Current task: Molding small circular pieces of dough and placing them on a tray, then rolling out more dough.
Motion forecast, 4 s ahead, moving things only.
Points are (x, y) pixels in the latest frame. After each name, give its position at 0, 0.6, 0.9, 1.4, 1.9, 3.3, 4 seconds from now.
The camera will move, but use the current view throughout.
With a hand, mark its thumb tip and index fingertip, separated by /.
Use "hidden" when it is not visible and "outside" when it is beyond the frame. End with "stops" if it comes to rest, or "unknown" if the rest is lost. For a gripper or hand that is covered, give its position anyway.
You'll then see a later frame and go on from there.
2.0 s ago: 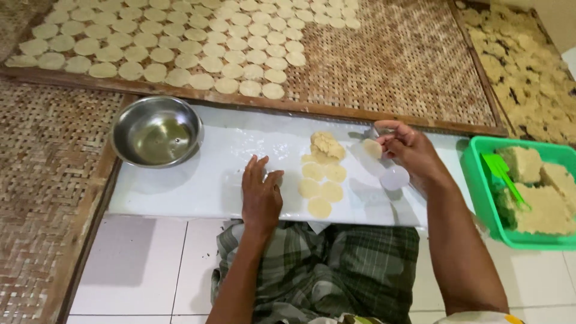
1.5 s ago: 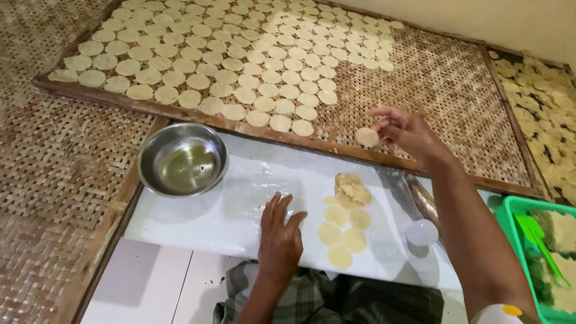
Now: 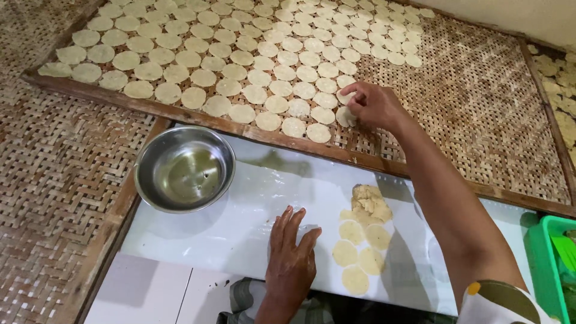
left hand: (307, 247)/(317, 234) (308, 246)/(318, 235) (310, 246)/(318, 235) (309, 246)/(318, 235) (310, 244)/(318, 234) (306, 246)/(316, 232) (303, 233)/(309, 231)
right hand: (350, 108)/(343, 95) (359, 96)/(354, 89) (362, 109)/(359, 102) (367, 114)/(362, 104) (362, 114)/(361, 102) (350, 129)/(358, 107) (416, 218)/(415, 206)

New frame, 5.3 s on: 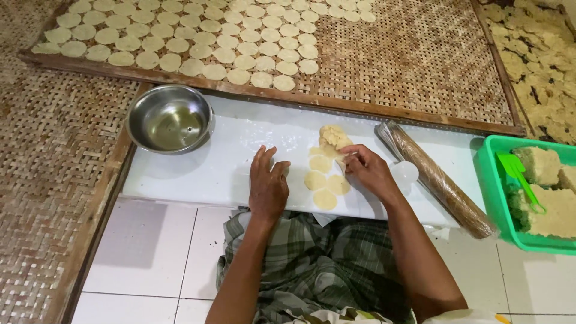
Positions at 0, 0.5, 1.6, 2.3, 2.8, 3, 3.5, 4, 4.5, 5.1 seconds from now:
thin round dough disc: (342, 164) (343, 153) (330, 166) (299, 85) (301, 85) (298, 84) (301, 86) (300, 86) (303, 89) (296, 86)
left hand: (279, 174)/(287, 166) (276, 169)/(289, 158) (300, 163)/(312, 153) (250, 162)/(251, 148) (248, 159)/(253, 145) (248, 159)/(254, 146) (247, 158)/(254, 145) (248, 159)/(254, 146) (247, 160)/(253, 147) (243, 159)/(250, 148)
right hand: (351, 161)/(342, 153) (352, 163)/(350, 145) (345, 165)/(344, 146) (312, 84)/(312, 69) (314, 88)/(314, 75) (309, 83)/(308, 68) (315, 90)/(313, 75) (313, 87)/(311, 75) (325, 90)/(309, 82) (336, 115)/(336, 110)

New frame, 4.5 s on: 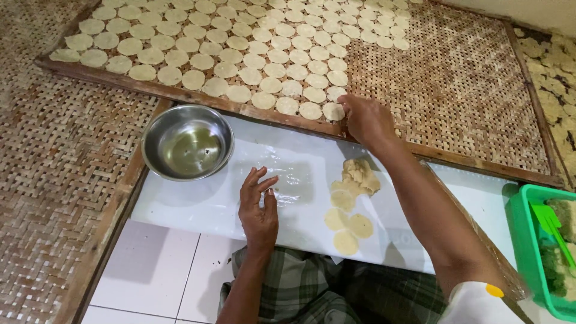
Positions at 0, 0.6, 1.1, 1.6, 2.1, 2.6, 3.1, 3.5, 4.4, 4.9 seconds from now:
right hand: (356, 114)/(340, 103) (370, 147)/(370, 141) (352, 227)/(353, 217) (346, 229)/(347, 220) (348, 226)/(345, 215) (355, 226)/(349, 212) (353, 225)/(348, 210) (360, 225)/(350, 213) (348, 223)/(347, 215) (371, 221)/(360, 213)

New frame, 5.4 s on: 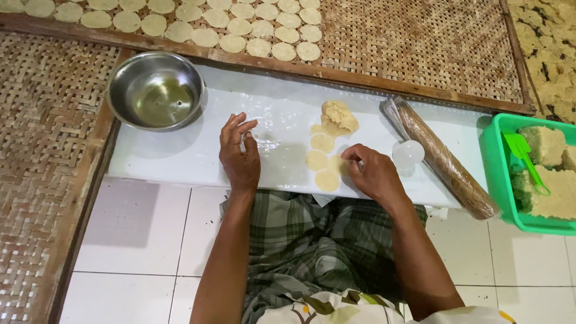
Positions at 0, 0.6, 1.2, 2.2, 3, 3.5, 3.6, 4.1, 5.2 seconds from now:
thin round dough disc: (338, 166) (339, 167) (322, 152) (317, 138) (332, 162) (357, 94) (344, 84) (334, 78) (336, 75)
left hand: (246, 134)/(256, 122) (250, 137)/(260, 122) (285, 149)/(295, 139) (277, 139)/(289, 117) (307, 153)/(316, 134) (267, 152)/(262, 133) (265, 157)/(262, 138) (267, 158)/(267, 142) (263, 157)/(272, 142)
right hand: (353, 167)/(346, 160) (352, 169)/(346, 148) (338, 179)/(319, 165) (331, 175)/(302, 168) (347, 162)/(355, 123) (365, 96)/(369, 67) (357, 83)/(360, 57) (350, 81)/(353, 57) (360, 75)/(348, 56)

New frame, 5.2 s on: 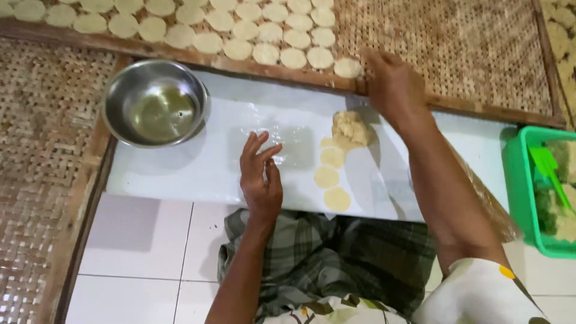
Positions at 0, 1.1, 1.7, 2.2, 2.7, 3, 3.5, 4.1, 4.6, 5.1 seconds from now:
thin round dough disc: (337, 199) hidden (339, 212) (377, 157) (348, 53) (355, 60) (355, 47) (352, 59) stops
left hand: (270, 163)/(280, 148) (267, 164)/(282, 155) (269, 164)/(284, 156) (275, 166)/(289, 156) (283, 176)/(293, 163) stops
right hand: (377, 76)/(365, 55) (338, 211)/(327, 191) (345, 206)/(336, 182) (389, 151)/(387, 126) (359, 46)/(358, 33) (367, 55)/(365, 43) (362, 40)/(360, 28) (366, 60)/(365, 49) stops

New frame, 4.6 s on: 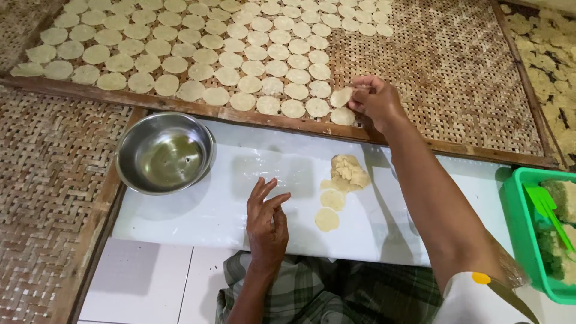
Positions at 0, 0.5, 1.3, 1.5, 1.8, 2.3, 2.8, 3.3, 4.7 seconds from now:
thin round dough disc: (327, 219) (327, 219) (327, 219) (327, 219) (327, 219) (319, 221) (325, 212) (368, 160) (341, 81)
left hand: (279, 209)/(289, 197) (279, 209)/(290, 196) (275, 205)/(290, 193) (273, 201)/(289, 191) (270, 201)/(286, 193) (268, 203)/(284, 194) (268, 205)/(284, 195) (273, 206)/(290, 197) (282, 214)/(294, 198)
right hand: (355, 91)/(353, 82) (357, 94)/(355, 84) (362, 105)/(353, 95) (361, 103)/(353, 88) (370, 155)/(370, 144) (325, 227)/(322, 209) (338, 215)/(329, 195) (387, 159)/(381, 138) (357, 75)/(354, 69)

